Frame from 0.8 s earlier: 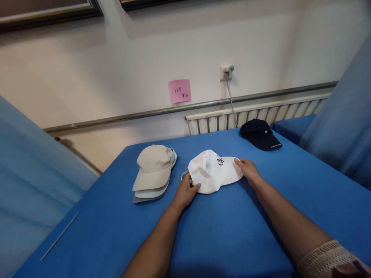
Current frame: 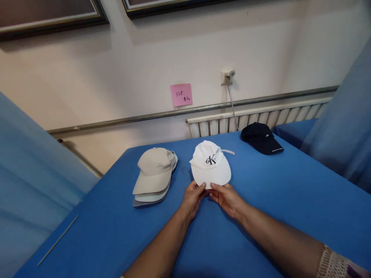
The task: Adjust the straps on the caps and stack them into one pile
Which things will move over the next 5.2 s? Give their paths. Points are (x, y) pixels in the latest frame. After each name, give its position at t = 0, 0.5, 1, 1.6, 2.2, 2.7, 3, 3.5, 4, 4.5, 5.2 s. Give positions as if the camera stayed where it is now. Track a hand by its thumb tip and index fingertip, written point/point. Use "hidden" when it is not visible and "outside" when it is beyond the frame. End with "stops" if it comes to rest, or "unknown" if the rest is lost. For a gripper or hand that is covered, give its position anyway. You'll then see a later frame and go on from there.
white cap with CK logo: (210, 164) (157, 159) (157, 164) stops
dark navy baseball cap: (261, 137) (261, 137) (261, 137) (233, 145) (230, 180) (232, 172) stops
left hand: (206, 183)/(207, 180) (146, 179)/(143, 177) (138, 186)/(120, 181) (193, 180)/(191, 175) (205, 190)/(206, 186) (229, 203)/(231, 197) (224, 201)/(226, 199) (224, 203)/(228, 196) (225, 204)/(227, 196) (217, 192)/(217, 187) (204, 189)/(209, 181)
right hand: (211, 186)/(209, 182) (217, 180)/(216, 179) (264, 151)/(273, 147) (260, 158)/(259, 155) (232, 198)/(225, 200) (225, 184)/(224, 185) (225, 186)/(222, 185) (233, 194)/(223, 189) (231, 197)/(220, 188) (220, 202)/(217, 187) (220, 194)/(221, 191)

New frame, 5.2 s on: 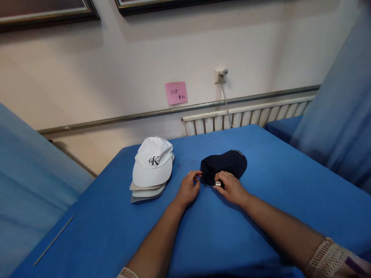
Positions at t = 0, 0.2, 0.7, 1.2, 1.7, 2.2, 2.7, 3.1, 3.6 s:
dark navy baseball cap: (223, 165) (223, 166) (220, 165) (214, 171) (211, 162) (211, 156) (161, 134) (154, 156) (150, 161)
left hand: (200, 183)/(204, 175) (212, 190)/(212, 188) (181, 171)/(180, 167) (211, 185)/(207, 178) (179, 170)/(178, 166) (211, 179)/(211, 176) (161, 152)/(158, 150) (137, 173)/(136, 172) (130, 186)/(128, 186)
right hand: (215, 186)/(215, 184) (213, 189)/(213, 186) (218, 181)/(217, 174) (238, 158)/(237, 160) (238, 162)/(236, 159) (218, 176)/(218, 173) (214, 187)/(210, 186) (214, 189)/(210, 188) (216, 185)/(213, 184)

